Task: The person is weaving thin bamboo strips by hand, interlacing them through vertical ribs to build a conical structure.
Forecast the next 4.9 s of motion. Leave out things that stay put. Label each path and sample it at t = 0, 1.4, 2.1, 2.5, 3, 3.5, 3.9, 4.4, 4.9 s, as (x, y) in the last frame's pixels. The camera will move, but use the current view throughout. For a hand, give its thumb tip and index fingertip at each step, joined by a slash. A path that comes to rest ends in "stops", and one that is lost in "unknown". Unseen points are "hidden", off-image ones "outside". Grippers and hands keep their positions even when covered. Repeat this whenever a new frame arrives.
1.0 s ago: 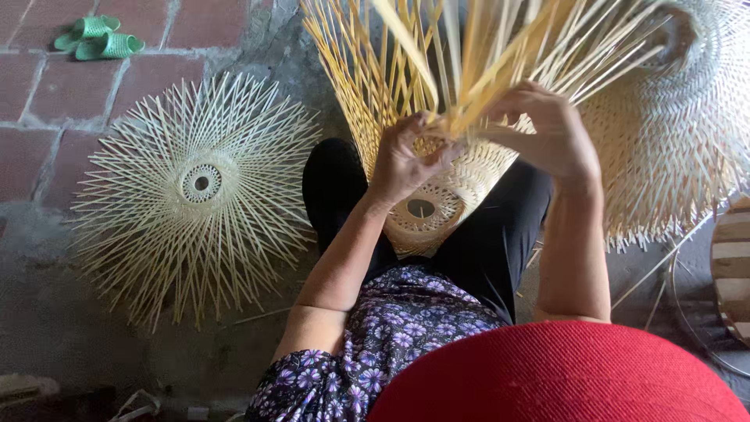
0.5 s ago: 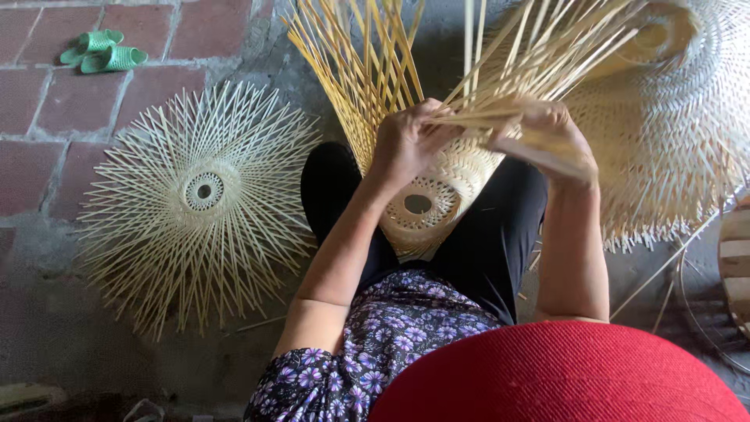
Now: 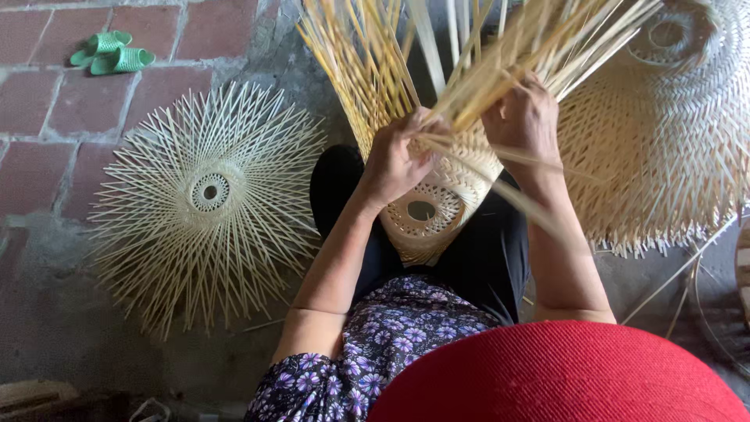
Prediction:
left hand: (449, 147)/(436, 111) (435, 158)/(417, 127) (442, 146)/(437, 132) (441, 150)/(435, 120) (425, 147)/(424, 135) (439, 127)/(435, 107) (431, 147)/(428, 113) (402, 120)/(379, 122) (440, 137)/(429, 114)
right hand: (484, 89)/(482, 91) (437, 135)/(449, 118) (529, 81)/(509, 89) (476, 94)/(486, 75) (453, 105)/(458, 97) (488, 143)/(475, 114) (467, 76)/(476, 55) (464, 68)/(467, 77) (450, 113)/(457, 103)

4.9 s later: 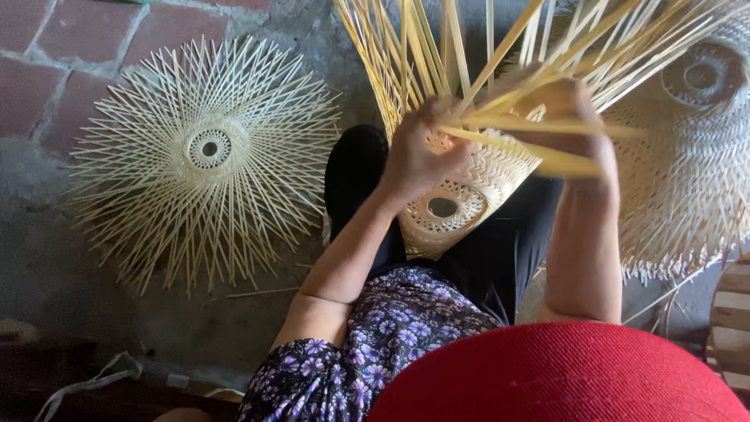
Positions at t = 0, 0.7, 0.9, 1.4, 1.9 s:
left hand: (469, 137)/(463, 112) (443, 158)/(443, 137) (434, 139)/(443, 126) (447, 137)/(441, 124) (449, 156)/(443, 131)
right hand: (488, 114)/(496, 105) (462, 131)/(470, 114) (469, 120)/(477, 113) (497, 92)/(508, 64) (481, 87)/(487, 80)

